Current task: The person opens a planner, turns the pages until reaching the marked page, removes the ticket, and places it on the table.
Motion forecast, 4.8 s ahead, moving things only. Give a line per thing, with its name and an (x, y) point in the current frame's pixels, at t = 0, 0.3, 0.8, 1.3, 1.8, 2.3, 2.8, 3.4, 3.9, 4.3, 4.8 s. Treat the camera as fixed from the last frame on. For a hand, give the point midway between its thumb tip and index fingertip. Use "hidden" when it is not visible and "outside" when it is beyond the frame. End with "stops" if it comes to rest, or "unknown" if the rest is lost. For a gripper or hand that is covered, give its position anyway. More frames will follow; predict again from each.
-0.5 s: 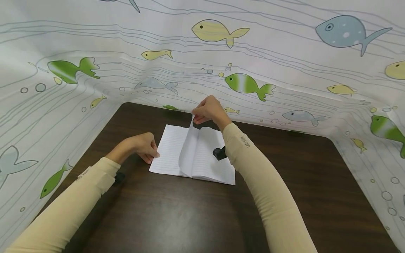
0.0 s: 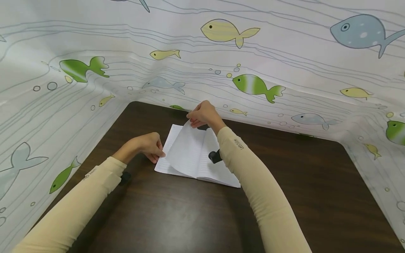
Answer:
right hand: (185, 116) (179, 121) (177, 125) (172, 126) (170, 128) (171, 128) (171, 128) (178, 130) (203, 124) (218, 121) (227, 126)

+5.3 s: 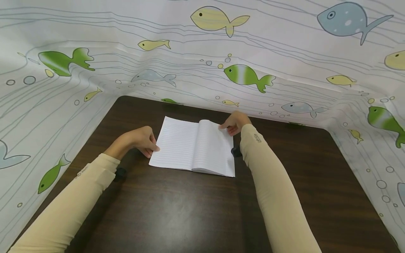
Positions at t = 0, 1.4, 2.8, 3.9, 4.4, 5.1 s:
right hand: (219, 128) (219, 134) (222, 132) (224, 125) (217, 119) (206, 115)

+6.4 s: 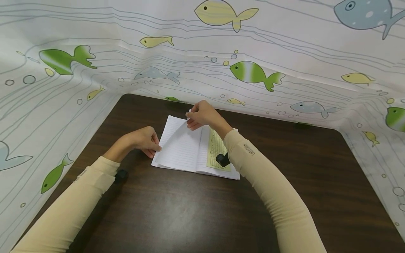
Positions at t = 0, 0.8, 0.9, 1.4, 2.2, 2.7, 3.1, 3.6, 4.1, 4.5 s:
right hand: (184, 115) (174, 122) (172, 122) (170, 123) (167, 130) (171, 132) (184, 129) (204, 123) (213, 120) (224, 122)

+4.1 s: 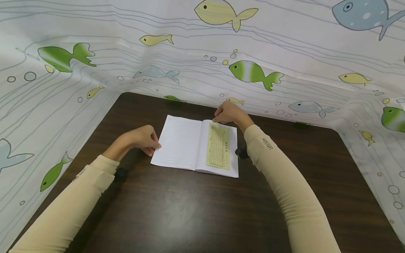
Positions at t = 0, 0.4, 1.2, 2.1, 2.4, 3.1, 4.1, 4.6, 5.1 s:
yellow paper ticket: (218, 147) (218, 147) (218, 147) (218, 147) (218, 147) (219, 147) (233, 142) (243, 139) (255, 141)
right hand: (212, 119) (223, 121) (225, 128) (223, 131) (223, 132) (221, 131) (233, 122) (242, 121) (253, 126)

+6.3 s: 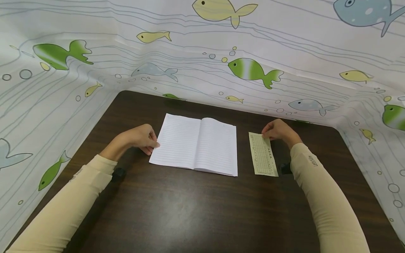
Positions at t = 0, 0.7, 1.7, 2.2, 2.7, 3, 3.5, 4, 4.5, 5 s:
lined planner notebook with light blue cover: (196, 144) (196, 145) (196, 144) (197, 144) (196, 144) (196, 144) (197, 143) (200, 140) (216, 145) (219, 145)
left hand: (153, 146) (153, 146) (153, 146) (152, 146) (153, 146) (152, 146) (154, 139) (167, 127) (201, 128) (230, 142)
right hand: (262, 136) (249, 129) (231, 126) stops

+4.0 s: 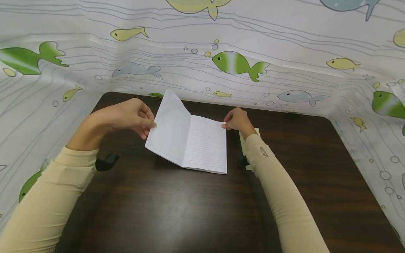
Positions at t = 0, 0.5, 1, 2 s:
lined planner notebook with light blue cover: (187, 139) (204, 143) (207, 143) (208, 144)
left hand: (150, 128) (184, 127) (217, 140) (226, 152)

